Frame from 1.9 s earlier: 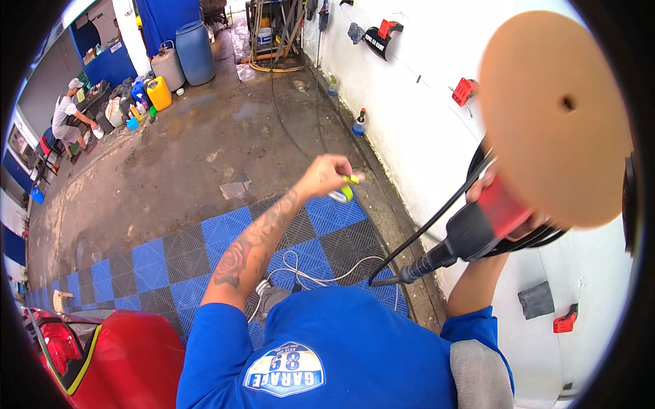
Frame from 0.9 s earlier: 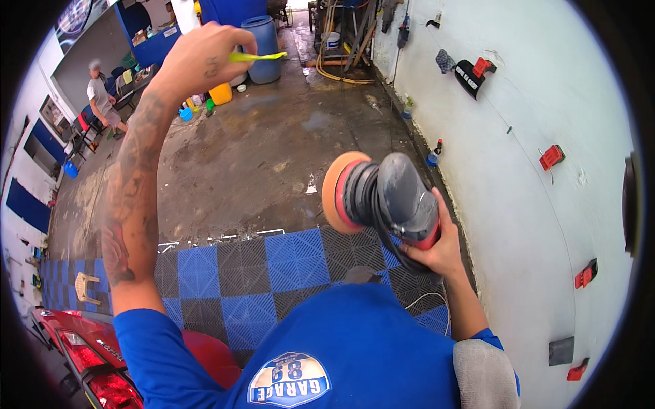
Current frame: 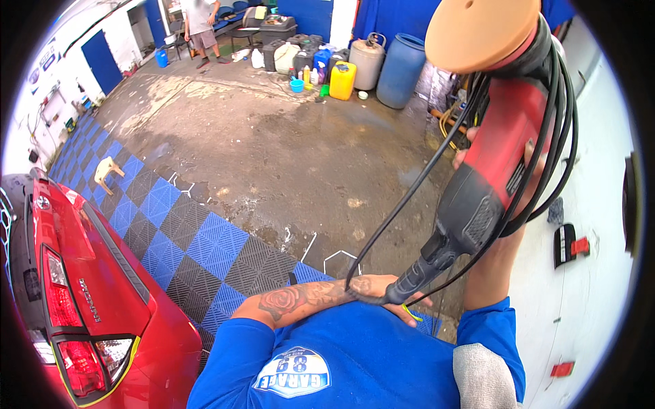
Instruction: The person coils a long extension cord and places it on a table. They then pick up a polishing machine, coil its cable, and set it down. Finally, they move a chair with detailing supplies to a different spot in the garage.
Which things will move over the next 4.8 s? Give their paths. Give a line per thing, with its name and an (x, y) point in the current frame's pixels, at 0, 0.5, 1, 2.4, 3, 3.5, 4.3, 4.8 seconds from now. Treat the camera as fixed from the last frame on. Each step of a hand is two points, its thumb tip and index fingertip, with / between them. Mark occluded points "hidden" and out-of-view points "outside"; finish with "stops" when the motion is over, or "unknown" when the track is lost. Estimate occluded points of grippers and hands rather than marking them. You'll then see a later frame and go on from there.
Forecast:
red and black polisher with orange pad and cord: (499, 138) (349, 28) (285, 16) (233, 4) (215, 10) (214, 16) stops
roll of yellow-green masking tape: (409, 312) (284, 150) (228, 72) (190, 48) (186, 27) (201, 13) hidden hidden
left hand: (412, 322)/(423, 303) (280, 143)/(280, 142) (225, 72)/(224, 70) (196, 44)/(194, 47) (189, 25)/(188, 25) (203, 11)/(202, 12) (212, 23)/(214, 25) (214, 27)/(215, 28)
right hand: (533, 149)/(489, 124) (404, 34)/(363, 28) (317, 23)/(313, 16) (236, 7)/(240, 6) (220, 11)/(221, 13) (216, 20)/(223, 18) (219, 21)/(217, 25) (226, 21)/(222, 24)

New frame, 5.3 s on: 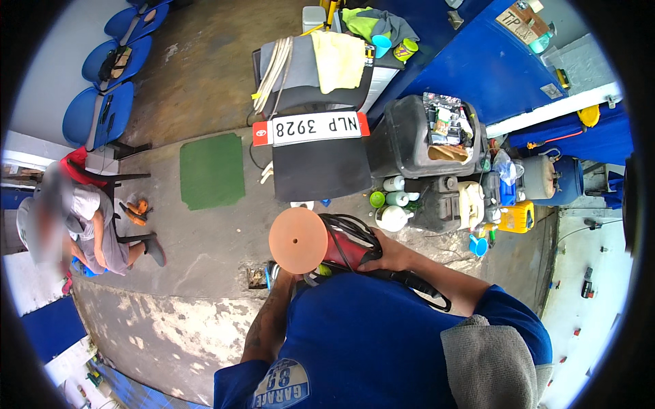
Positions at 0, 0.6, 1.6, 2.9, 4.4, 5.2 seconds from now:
red and black polisher with orange pad and cord: (338, 248) (355, 207) (322, 172) (326, 151) hidden hidden
roll of yellow-green masking tape: (321, 271) (335, 243) (307, 360) (270, 210) hidden hidden
left hand: (292, 243)/(308, 251) (319, 214)/(335, 225) (287, 347)/(291, 346) (267, 214)/(269, 204) (437, 276)/(433, 270) (504, 287)/(501, 283)
right hand: (361, 268)/(368, 230) (383, 236)/(375, 212) (353, 183)/(340, 157) (369, 227)/(376, 210) (364, 358)/(363, 359) (433, 356)/(429, 355)

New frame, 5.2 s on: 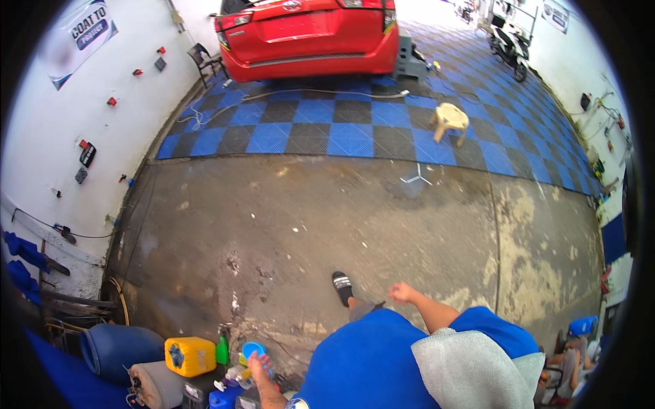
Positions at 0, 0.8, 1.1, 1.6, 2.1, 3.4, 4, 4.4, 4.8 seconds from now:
left hand: (255, 353)/(257, 352) (215, 265)/(219, 269) (173, 200)/(176, 204) (170, 200)/(173, 203) (163, 184)/(165, 187) (149, 120)/(150, 123) (171, 91)/(172, 93) (178, 77)/(179, 80) (187, 52)/(184, 54)
right hand: (388, 295)/(389, 293) (288, 182)/(291, 183) (284, 176)/(286, 179) (221, 125)/(223, 126) (190, 122)/(191, 124) (200, 84)/(202, 86) (208, 80)/(209, 81) (219, 56)/(220, 58) (217, 61)/(218, 63)

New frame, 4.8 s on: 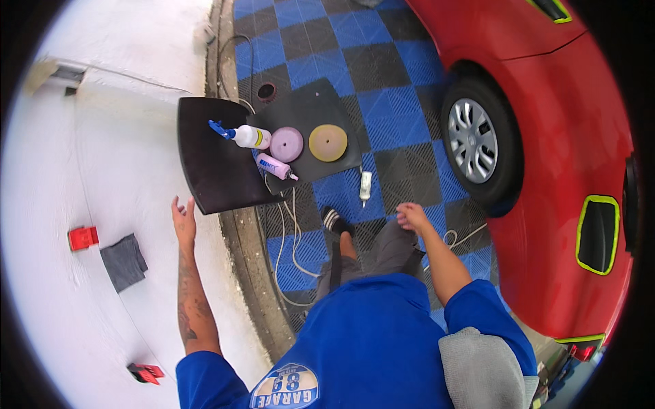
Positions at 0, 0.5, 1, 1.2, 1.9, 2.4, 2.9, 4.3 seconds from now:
black plastic chair: (261, 148) (260, 177) (269, 178) (264, 176) (266, 172) (260, 152) (268, 150) (268, 156)
small white squeeze bottle: (365, 186) hidden hidden hidden hidden (353, 172) (293, 155) (294, 157)
left hand: (193, 199)/(180, 198) (166, 201)/(162, 196) (160, 208)/(153, 205) (177, 200)/(166, 206) (174, 192)/(165, 197) (198, 184)/(189, 189) (208, 182)/(206, 192) (190, 186)/(201, 210)
right hand: (397, 208)/(398, 210) (361, 199)/(361, 192) (367, 194)/(372, 191) (371, 197)/(376, 194) (378, 184)/(377, 188) (347, 163)/(354, 162) (396, 132)/(403, 135) (323, 32)/(327, 34)

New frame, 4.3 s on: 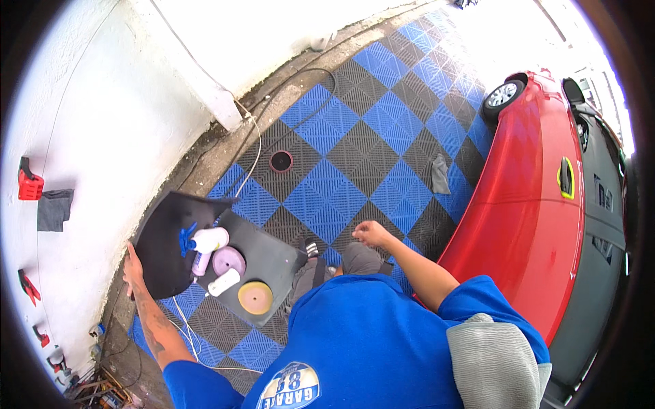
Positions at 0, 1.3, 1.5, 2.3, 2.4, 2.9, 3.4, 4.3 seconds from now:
black plastic chair: (210, 256) (217, 262) (211, 254) (205, 274) (205, 274) (206, 271) (206, 257) (179, 338)
small white squeeze bottle: (223, 282) hidden hidden (219, 299) (219, 299) (223, 298) (226, 283) (209, 360)
light purple polishing pad with black backing: (281, 161) (278, 167) (288, 182) (249, 265) (249, 265) (251, 271) (252, 261) (240, 345)
yellow polishing pad: (255, 298) (249, 269) (236, 271) (253, 312) (253, 312) (254, 316) (257, 303) (251, 381)
mauve polishing pad: (228, 262) hidden hidden (221, 283) (221, 283) (224, 283) (227, 268) (209, 347)
pink polish bottle: (201, 263) hidden hidden (196, 280) (196, 280) (199, 286) (202, 266) (178, 345)
white spray bottle with blue trigger: (207, 239) hidden hidden (203, 256) (203, 256) (208, 252) (208, 241) (179, 323)
left hand: (131, 243)/(130, 254) (129, 305)/(120, 301) (131, 293)/(127, 289) (302, 371)/(307, 369) (343, 351)/(348, 348) (312, 313)/(319, 306) (286, 311)/(281, 291) (268, 397)/(279, 380)
right hand: (353, 234)/(356, 233) (283, 166)/(286, 161) (296, 183)/(296, 180) (307, 229)/(296, 220) (275, 227)/(263, 216) (164, 238)/(143, 223) (152, 233)/(152, 226) (95, 335)/(100, 336)

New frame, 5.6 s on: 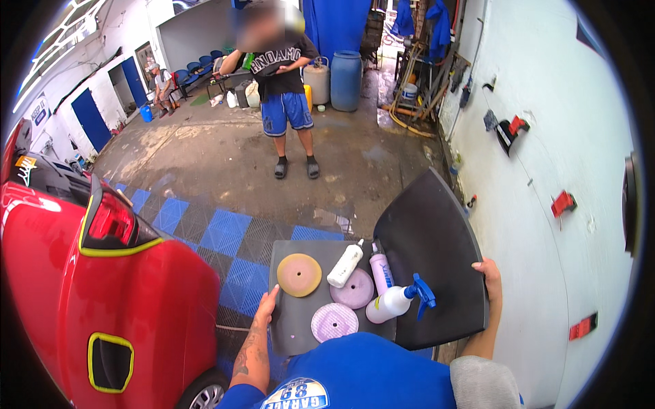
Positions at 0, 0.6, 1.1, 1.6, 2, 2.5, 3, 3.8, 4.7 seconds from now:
black plastic chair: (387, 281) (313, 189) (264, 153) (238, 137) (221, 127) (209, 107) (199, 99) (198, 85) (197, 88)
small white squeeze bottle: (345, 265) (280, 186) (238, 164) (219, 145) (205, 134) (196, 116) (193, 103) (192, 92) (191, 95)
light purple polishing pad with black backing: (335, 323) (278, 225) (246, 182) (216, 160) (202, 144) (194, 122) (184, 110) (186, 94) (193, 93)
yellow polishing pad: (299, 274) (245, 201) (214, 179) (197, 156) (186, 144) (178, 125) (176, 111) (178, 98) (182, 99)
mauve polishing pad: (352, 288) (290, 199) (250, 168) (224, 148) (210, 136) (199, 117) (192, 106) (192, 93) (194, 94)
pink polish bottle: (382, 272) (310, 181) (262, 152) (236, 136) (220, 126) (209, 110) (200, 101) (199, 89) (199, 89)
white spray bottle with blue trigger: (392, 304) (322, 202) (274, 158) (242, 142) (224, 130) (212, 111) (200, 103) (199, 88) (202, 86)
left hand: (279, 284)/(269, 292) (230, 213)/(225, 227) (205, 192)/(203, 211) (186, 164)/(186, 177) (178, 151)/(179, 161) (173, 127)/(173, 137) (169, 110)/(169, 120) (172, 103)/(173, 109) (176, 107)/(180, 112)
right hand: (480, 266)/(471, 262) (363, 138)/(359, 141) (290, 94)/(291, 98) (253, 89)/(256, 92) (231, 84)/(233, 87) (220, 72)/(222, 74) (209, 73)/(211, 75) (200, 64)/(201, 64) (200, 69)/(200, 69)

